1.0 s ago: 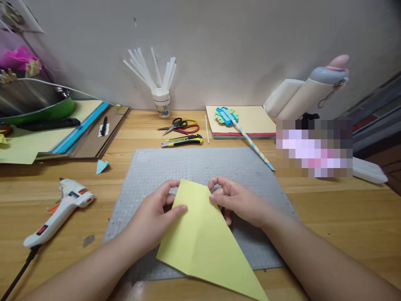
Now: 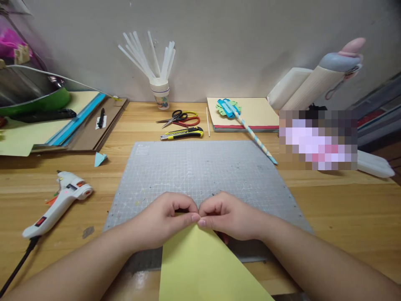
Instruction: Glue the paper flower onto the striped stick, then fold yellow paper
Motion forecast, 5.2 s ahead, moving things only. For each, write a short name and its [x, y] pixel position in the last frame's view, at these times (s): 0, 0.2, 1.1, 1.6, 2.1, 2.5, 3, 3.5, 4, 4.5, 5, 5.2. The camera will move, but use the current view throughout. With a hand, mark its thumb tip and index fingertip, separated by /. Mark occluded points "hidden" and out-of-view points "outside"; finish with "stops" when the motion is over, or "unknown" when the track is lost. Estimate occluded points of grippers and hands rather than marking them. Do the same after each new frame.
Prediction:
yellow paper folded into a triangle: [200, 266] [200, 264] [193, 230] [202, 241] [203, 243] [193, 221] [203, 208] [204, 208] [206, 210] [210, 210] [214, 211] [216, 216]
left hand: [201, 216]/[197, 229] [200, 214]/[198, 225] [171, 173]/[165, 184] [184, 179]/[179, 196] [182, 180]/[175, 200] [168, 171]/[164, 187] [187, 192]/[191, 174] stops
right hand: [196, 223]/[208, 231] [197, 221]/[211, 229] [202, 189]/[207, 201] [203, 188]/[208, 200] [204, 186]/[208, 200] [205, 188]/[211, 200] [217, 188]/[216, 189] [224, 198]/[224, 205] [211, 187]/[209, 187] [213, 190]/[210, 190] [213, 192]/[212, 192] [216, 194]/[218, 189]

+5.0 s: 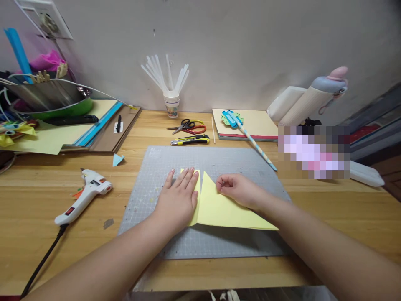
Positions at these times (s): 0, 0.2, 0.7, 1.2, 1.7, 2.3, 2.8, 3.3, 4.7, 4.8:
yellow paper folded into a triangle: [221, 209] [223, 213] [233, 211] [238, 210] [243, 204] [206, 182] [202, 178] [204, 182] [203, 187] [203, 187]
yellow rectangular paper strip: [195, 201] [196, 202] [196, 202] [192, 198] [192, 145] stops
left hand: [196, 190]/[199, 173] [195, 190]/[199, 173] [196, 190]/[200, 174] [190, 185]/[188, 171] [183, 141]/[177, 135] [194, 200]/[204, 195] [168, 183]/[184, 174] [195, 198]/[196, 199] [202, 208]/[198, 210] [204, 206]/[199, 210]
right hand: [219, 192]/[218, 192] [223, 193]/[224, 189] [255, 218]/[257, 219] [264, 218]/[263, 220] [268, 217]/[264, 216] [224, 183]/[218, 181] [230, 182]/[210, 175] [219, 193]/[206, 183] [213, 202]/[212, 207] [211, 202]/[211, 207]

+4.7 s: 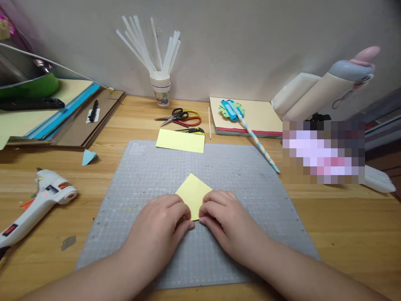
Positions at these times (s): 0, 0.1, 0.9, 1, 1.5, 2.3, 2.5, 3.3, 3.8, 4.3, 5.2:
yellow paper folded into a triangle: [194, 195] [194, 194] [198, 198] [199, 197] [198, 197] [196, 193] [202, 192] [205, 193] [205, 195] [204, 193] [208, 196]
left hand: [191, 221]/[186, 224] [194, 220]/[187, 224] [192, 212]/[185, 221] [192, 212]/[185, 221] [192, 212]/[185, 221] [213, 213]/[207, 214] [211, 208]/[204, 212] [209, 207]/[203, 212] [203, 213]/[201, 217] [206, 209]/[199, 217] [203, 206]/[206, 208]
right hand: [204, 215]/[203, 221] [202, 215]/[201, 221] [229, 213]/[226, 215] [228, 213]/[227, 215] [224, 203]/[226, 207] [223, 203]/[226, 208] [224, 208]/[227, 209] [226, 201]/[230, 208] [226, 201]/[231, 207] [215, 206]/[220, 210] [216, 205]/[223, 207]

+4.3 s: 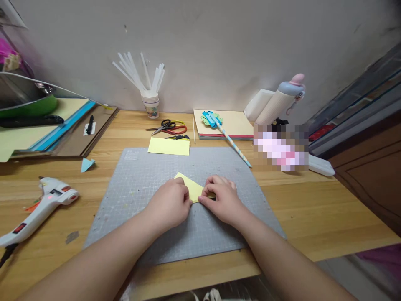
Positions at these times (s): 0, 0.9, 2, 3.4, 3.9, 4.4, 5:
yellow paper folded into a triangle: [189, 187] [193, 189] [185, 185] [181, 191] [187, 201] [185, 199] [185, 198]
left hand: [191, 199]/[186, 207] [188, 198]/[192, 199] [186, 208]/[205, 199] [169, 212]/[166, 216] [172, 221]/[170, 225] [172, 220]/[170, 224] [172, 216]/[171, 223]
right hand: [200, 198]/[204, 200] [200, 197]/[206, 198] [212, 190]/[214, 191] [200, 223]/[197, 198] [218, 214]/[215, 186] [201, 231]/[190, 216] [190, 250]/[177, 222]

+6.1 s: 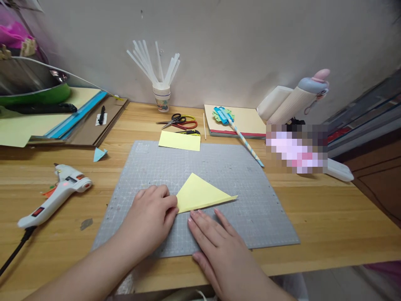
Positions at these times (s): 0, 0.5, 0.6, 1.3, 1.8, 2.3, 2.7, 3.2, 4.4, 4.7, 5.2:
yellow paper folded into a triangle: [197, 195] [195, 195] [195, 195] [194, 192] [193, 192] [194, 192] [194, 193] [194, 194] [191, 167] [191, 178] [194, 196]
left hand: [175, 207]/[171, 217] [175, 207]/[171, 216] [175, 206]/[170, 216] [172, 206]/[167, 216] [165, 209]/[159, 217] [175, 233]/[184, 213] [161, 238]/[174, 215] [146, 244]/[162, 221] [197, 202]/[204, 199] [184, 201]/[194, 197] [188, 211]/[186, 219]
right hand: [197, 250]/[185, 222] [205, 275]/[191, 221] [209, 273]/[194, 220] [206, 248]/[193, 215] [188, 243]/[182, 211] [189, 236]/[181, 210] [201, 223]/[190, 211] [245, 206]/[231, 198] [209, 193]/[203, 197] [214, 197]/[208, 201] [206, 211]/[205, 214]

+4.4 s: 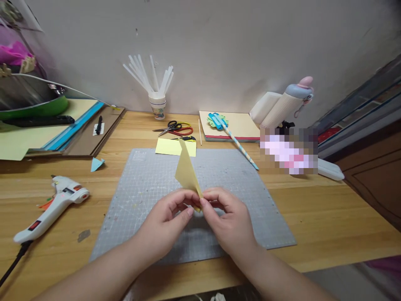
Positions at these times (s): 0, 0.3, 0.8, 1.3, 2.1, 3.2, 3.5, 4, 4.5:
yellow paper folded into a triangle: [187, 174] [187, 185] [191, 202] [190, 200] [195, 201] [189, 200] [186, 203] [189, 201] [192, 203]
left hand: [194, 208]/[200, 205] [181, 208]/[190, 204] [186, 217]/[184, 226] [188, 217]/[186, 224] [189, 215]/[185, 221] [186, 218]/[180, 223] [165, 219]/[160, 224] [181, 217]/[178, 222] [182, 214]/[173, 221]
right hand: [205, 199]/[200, 203] [210, 202]/[205, 206] [204, 216]/[203, 220] [200, 216]/[201, 219] [219, 209]/[222, 212] [198, 215]/[200, 218] [199, 216]/[200, 220] [199, 215]/[200, 220] [214, 212]/[217, 216]

